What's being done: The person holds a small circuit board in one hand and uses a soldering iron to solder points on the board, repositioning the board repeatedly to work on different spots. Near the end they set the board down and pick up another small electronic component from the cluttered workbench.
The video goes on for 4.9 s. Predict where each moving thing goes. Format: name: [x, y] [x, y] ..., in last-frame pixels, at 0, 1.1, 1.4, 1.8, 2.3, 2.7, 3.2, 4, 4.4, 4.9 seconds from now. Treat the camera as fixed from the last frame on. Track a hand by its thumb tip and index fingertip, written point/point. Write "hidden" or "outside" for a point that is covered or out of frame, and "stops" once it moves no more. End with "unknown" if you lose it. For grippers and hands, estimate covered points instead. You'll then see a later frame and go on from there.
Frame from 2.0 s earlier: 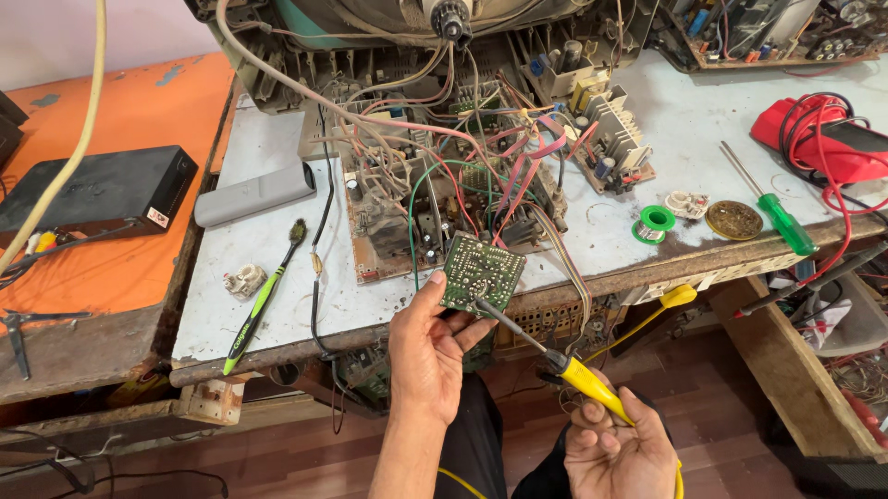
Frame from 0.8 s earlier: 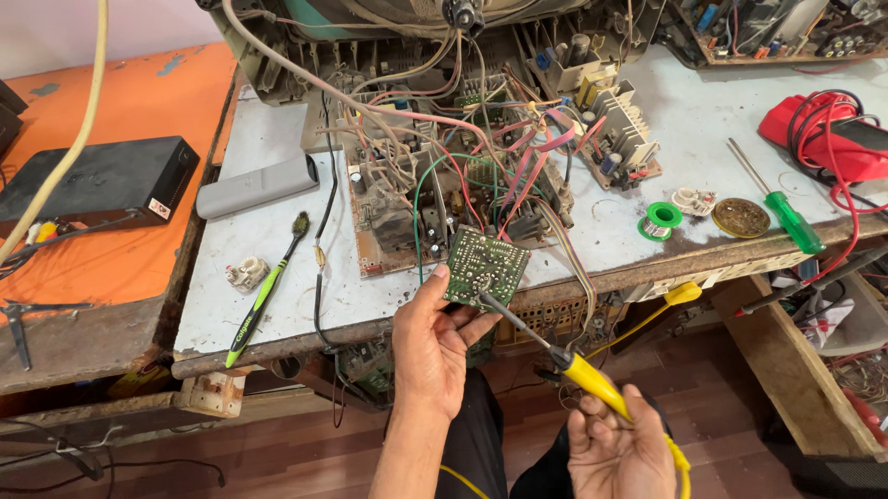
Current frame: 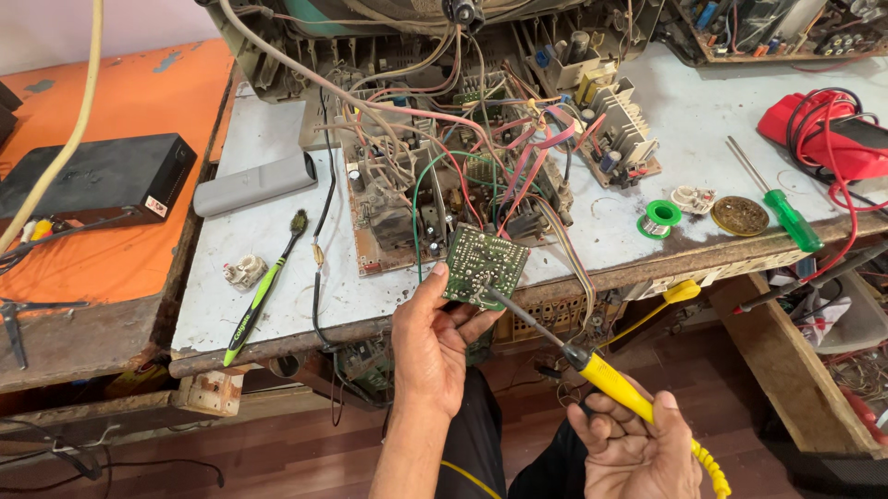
small green circuit board: [484, 269] [480, 267] [482, 266] [481, 267] [474, 269] [470, 268] [466, 271] stops
yellow soldering iron: [591, 367] [583, 377] [593, 370] [717, 373] [776, 329] [748, 169] [719, 147] [701, 145] [694, 142] [829, 201]
green solder wire spool: [659, 219] [659, 219] [659, 219] [659, 219] [659, 219] [659, 219] [643, 199] [650, 198] [648, 195] [655, 194]
left hand: [436, 268]/[465, 265] [432, 269]/[464, 263] [435, 268]/[464, 263] [433, 270]/[461, 267] [426, 270]/[453, 267] [424, 267]/[453, 263] [420, 269]/[452, 264] [421, 267]/[452, 263] [422, 267]/[454, 263] [420, 272]/[447, 267]
right hand: [671, 399]/[617, 381] [672, 421]/[625, 389] [684, 415]/[631, 387] [812, 451]/[757, 410] [797, 404]/[800, 362] [620, 230]/[686, 203] [624, 211]/[667, 179] [630, 208]/[662, 181] [640, 210]/[657, 176] [828, 232]/[859, 204]

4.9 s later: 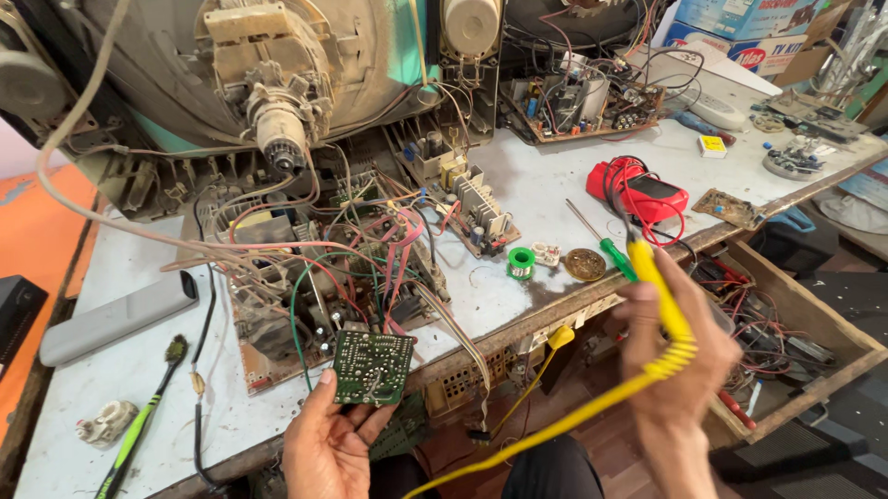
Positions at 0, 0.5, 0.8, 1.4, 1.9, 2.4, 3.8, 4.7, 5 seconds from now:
yellow soldering iron: [640, 254] [638, 284] [635, 282] [632, 283] [609, 314] [598, 313] [554, 209] [546, 215] [559, 212]
right hand: [645, 280]/[661, 252] [684, 282]/[660, 276] [677, 279]/[653, 273] [673, 278]/[650, 274] [673, 318]/[637, 307] [661, 317]/[628, 307] [516, 270]/[540, 239] [517, 274]/[539, 245] [529, 267]/[550, 245]

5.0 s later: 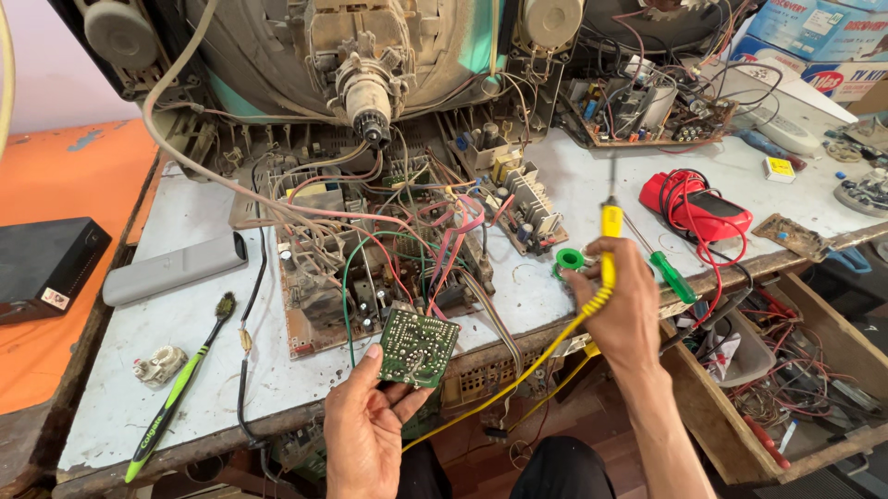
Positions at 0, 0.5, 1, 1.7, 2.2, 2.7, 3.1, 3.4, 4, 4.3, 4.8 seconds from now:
yellow soldering iron: [612, 218] [663, 344] [650, 338] [648, 333] [643, 334] [662, 378] [557, 432] [544, 423] [535, 412] stops
right hand: [572, 270]/[598, 250] [725, 364]/[701, 339] [703, 349]/[677, 331] [700, 344]/[672, 329] [695, 343]/[670, 328] [764, 425]/[700, 392] [639, 449]/[580, 429] [621, 437]/[565, 415] [607, 422]/[555, 404] [603, 418]/[553, 402] [611, 421]/[559, 403]

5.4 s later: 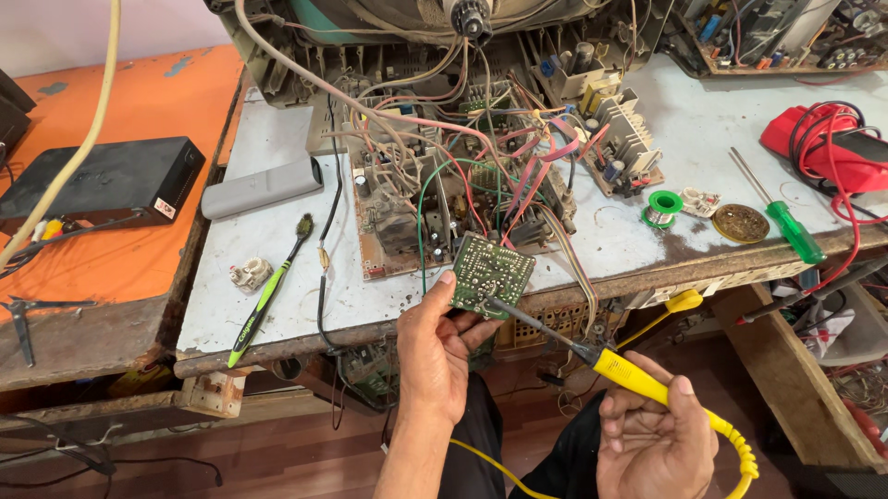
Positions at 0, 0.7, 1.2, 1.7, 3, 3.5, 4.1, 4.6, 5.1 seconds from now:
yellow soldering iron: [608, 363] [592, 390] [597, 395] [600, 379] [731, 318] [728, 314] [727, 313] [725, 310] [619, 390]
right hand: [692, 384]/[634, 357] [675, 430]/[632, 403] [681, 435]/[637, 403] [686, 413]/[635, 387] [793, 354]/[772, 322] [793, 351]/[767, 318] [788, 348]/[765, 316] [793, 355]/[769, 324] [719, 427]/[663, 391]

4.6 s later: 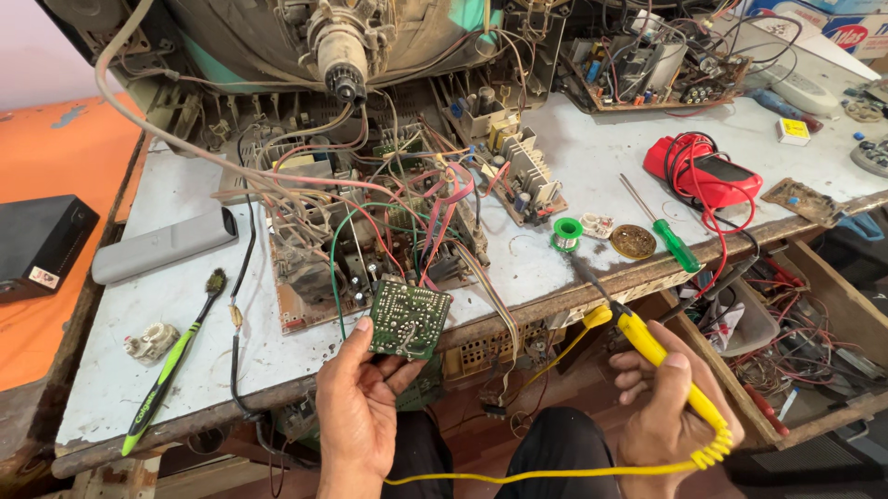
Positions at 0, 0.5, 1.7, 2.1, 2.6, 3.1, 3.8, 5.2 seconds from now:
yellow soldering iron: [629, 323] [552, 409] [529, 398] [547, 408] [529, 412] [530, 415] [531, 411] [527, 397]
right hand: [686, 359]/[666, 332] [639, 434]/[590, 405] [593, 411]/[545, 391] [624, 433]/[575, 406] [607, 439]/[565, 412] [609, 440]/[565, 414] [608, 443]/[568, 414] [590, 422]/[544, 394]

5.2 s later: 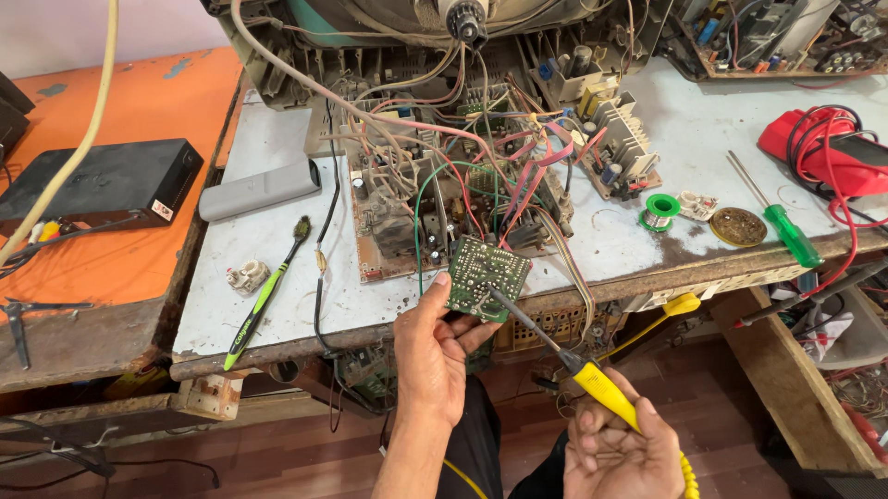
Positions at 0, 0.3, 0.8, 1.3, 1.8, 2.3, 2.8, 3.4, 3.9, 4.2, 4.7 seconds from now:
small green circuit board: [487, 279] [488, 278] [487, 279] [487, 279] [489, 279] [489, 280] [489, 278] [495, 280] [568, 323] stops
yellow soldering iron: [587, 374] [585, 379] [583, 382] [613, 390] [600, 390] [611, 378] [614, 375] [650, 437] [447, 435] [294, 433] [297, 370]
left hand: [438, 279]/[468, 278] [438, 279]/[469, 278] [438, 280]/[467, 280] [437, 279]/[468, 277] [440, 277]/[470, 278] [441, 276]/[472, 279] [441, 277]/[473, 277] [455, 284]/[481, 281] [296, 373]/[305, 341] [132, 457]/[115, 422] [283, 401]/[257, 366]
right hand: [655, 408]/[606, 374] [648, 411]/[602, 377] [646, 415]/[602, 381] [679, 432]/[634, 390] [675, 431]/[629, 393] [689, 417]/[643, 381] [691, 408]/[643, 375] [738, 476]/[686, 434] unknown

